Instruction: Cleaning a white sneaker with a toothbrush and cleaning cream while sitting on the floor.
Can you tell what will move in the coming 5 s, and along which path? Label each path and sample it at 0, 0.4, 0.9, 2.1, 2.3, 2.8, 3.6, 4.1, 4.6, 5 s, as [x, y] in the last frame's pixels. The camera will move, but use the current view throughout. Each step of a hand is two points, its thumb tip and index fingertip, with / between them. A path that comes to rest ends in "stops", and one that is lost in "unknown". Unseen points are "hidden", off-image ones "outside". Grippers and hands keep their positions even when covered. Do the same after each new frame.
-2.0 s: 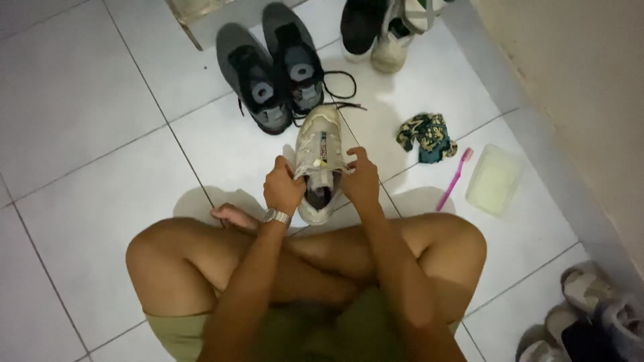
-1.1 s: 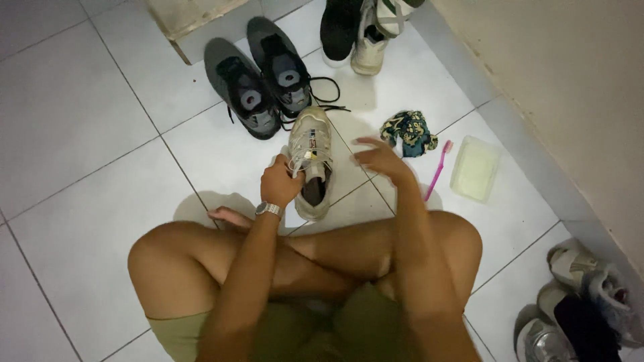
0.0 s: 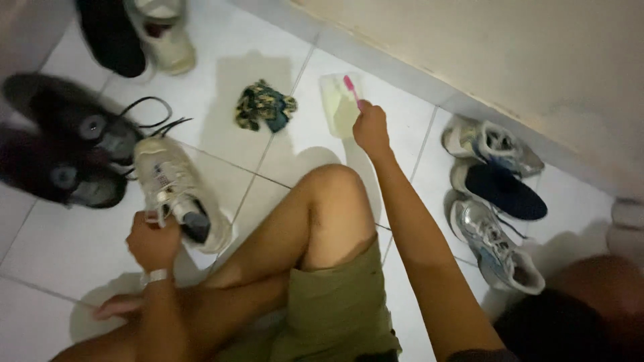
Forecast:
dirty white lace-up sneaker: [181, 193] [166, 183] [156, 178] [178, 190] [178, 187] [183, 186] [180, 187] [177, 190] [173, 202] [174, 203]
pink toothbrush: [359, 104] [356, 111] [346, 104] [188, 217] [190, 214] [197, 215] [205, 222] [206, 221] [201, 210] [202, 198]
left hand: [164, 216]/[156, 218] [142, 208]/[139, 213] [135, 201]/[130, 203] [173, 210]/[162, 195] [168, 205]/[162, 191] [168, 203]/[165, 191] [166, 207]/[165, 195] [163, 208]/[163, 201] [157, 213]/[163, 212] [158, 213]/[166, 213]
right hand: [362, 114]/[358, 106] [357, 126]/[356, 111] [350, 115]/[345, 109] [224, 195]/[221, 195] [223, 194]/[221, 194] [231, 198]/[225, 198] [236, 205]/[230, 206] [235, 208]/[233, 207] [228, 200]/[231, 200] [228, 186]/[231, 187]

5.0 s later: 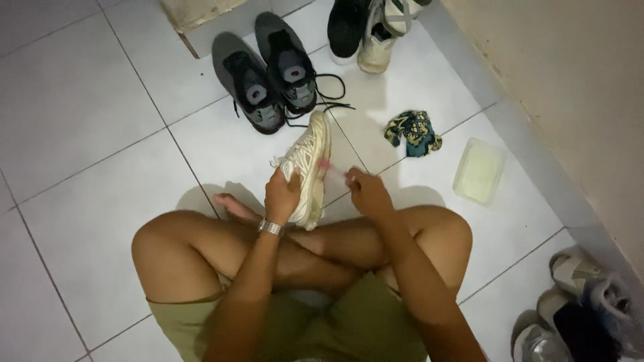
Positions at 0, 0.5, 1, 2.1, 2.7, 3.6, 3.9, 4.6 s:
dirty white lace-up sneaker: [307, 169] [309, 165] [309, 167] [303, 166] [310, 158] stops
pink toothbrush: [345, 176] [344, 180] [342, 168] [334, 172] [340, 169] [345, 186] [334, 193] [341, 184]
left hand: [295, 170]/[294, 173] [297, 169]/[292, 177] [299, 170]/[291, 177] [285, 166]/[292, 166] [305, 175]/[296, 157] [298, 171]/[297, 159] [294, 173]/[285, 165] [303, 167]/[291, 165]
right hand: [350, 180]/[351, 182] [350, 180]/[349, 184] [346, 170]/[347, 176] [339, 175]/[339, 177] [345, 173]/[346, 175] [354, 191]/[350, 195] [343, 197]/[342, 202] [350, 187]/[351, 188]

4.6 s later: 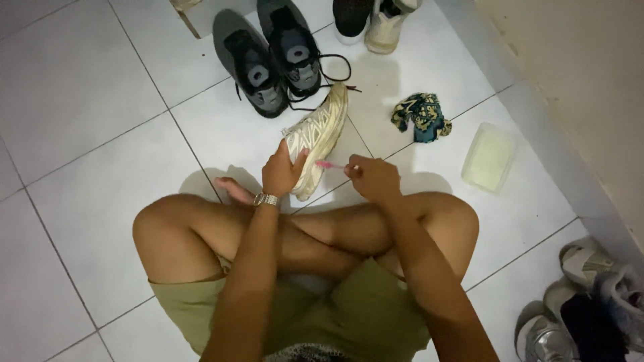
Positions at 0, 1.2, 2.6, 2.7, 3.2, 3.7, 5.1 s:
dirty white lace-up sneaker: [317, 139] [314, 142] [328, 152] [327, 151] [333, 151] [334, 155] [326, 152]
pink toothbrush: [344, 168] [342, 166] [353, 158] [343, 164] [352, 159] [355, 153] [348, 156]
left hand: [306, 150]/[294, 149] [298, 145]/[295, 145] [300, 152]/[309, 147] [299, 152]/[311, 151] [310, 155]/[318, 153] [324, 151]/[319, 161] [315, 156]/[316, 155]
right hand: [354, 171]/[354, 172] [349, 166]/[350, 172] [354, 161]/[354, 163] [346, 168]/[346, 166] [355, 158]/[357, 163] [359, 154]/[357, 156] [351, 156]/[355, 162]

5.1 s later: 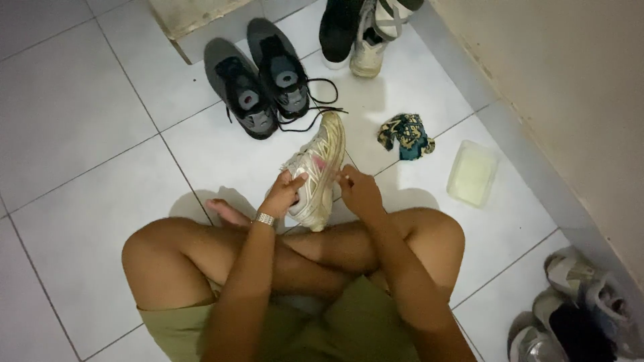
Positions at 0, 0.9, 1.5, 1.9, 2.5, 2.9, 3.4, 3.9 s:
pink toothbrush: [338, 175] [334, 182] [332, 185] [333, 182] [334, 183] [345, 170] [343, 172] [349, 162]
right hand: [341, 175]/[345, 181] [336, 183]/[338, 184] [333, 187]/[337, 189] [333, 183]/[337, 188] [339, 185]/[340, 189] [350, 172]/[350, 175] [347, 173]/[348, 179] [351, 168]/[353, 170]

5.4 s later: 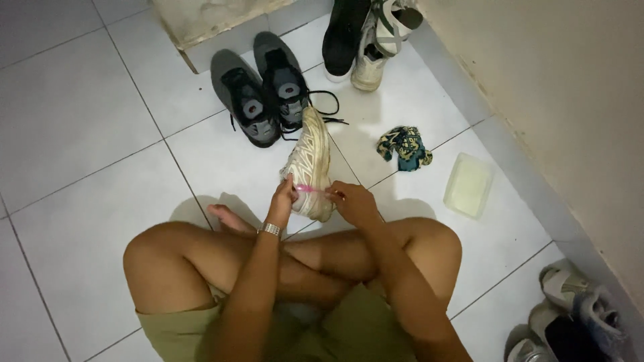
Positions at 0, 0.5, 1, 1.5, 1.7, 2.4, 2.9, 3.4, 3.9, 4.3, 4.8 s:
pink toothbrush: [325, 192] [324, 193] [323, 206] [324, 201] [326, 198] [330, 192] [340, 180] [332, 186] [328, 198] [336, 187] [338, 185]
right hand: [332, 195]/[332, 193] [331, 196]/[331, 200] [333, 205]/[331, 212] [336, 205]/[335, 207] [338, 203]/[335, 204] [338, 197]/[339, 197] [343, 181]/[346, 184] [338, 191]/[340, 192] [335, 199]/[338, 204] [344, 193]/[342, 194] [344, 187]/[343, 193]

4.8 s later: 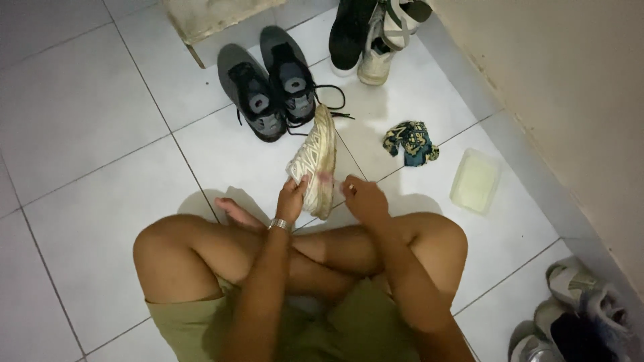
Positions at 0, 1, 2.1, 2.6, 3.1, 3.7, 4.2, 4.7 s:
dirty white lace-up sneaker: [315, 163] [315, 162] [318, 162] [318, 169] [313, 170] [322, 177] stops
pink toothbrush: [343, 185] [346, 191] [342, 192] [332, 205] [334, 192] [349, 180] [366, 177] [407, 176]
left hand: [308, 177]/[310, 177] [308, 168]/[310, 186] [305, 171]/[307, 188] [307, 174]/[310, 186] [298, 165]/[291, 164] [304, 172]/[295, 174] [311, 184]/[299, 176] [307, 180]/[293, 171]
right hand: [348, 187]/[348, 193] [349, 193]/[353, 196] [347, 193]/[348, 197] [337, 206]/[340, 207] [336, 196]/[338, 198] [351, 183]/[353, 186] [370, 181]/[369, 183] [406, 182]/[407, 183]

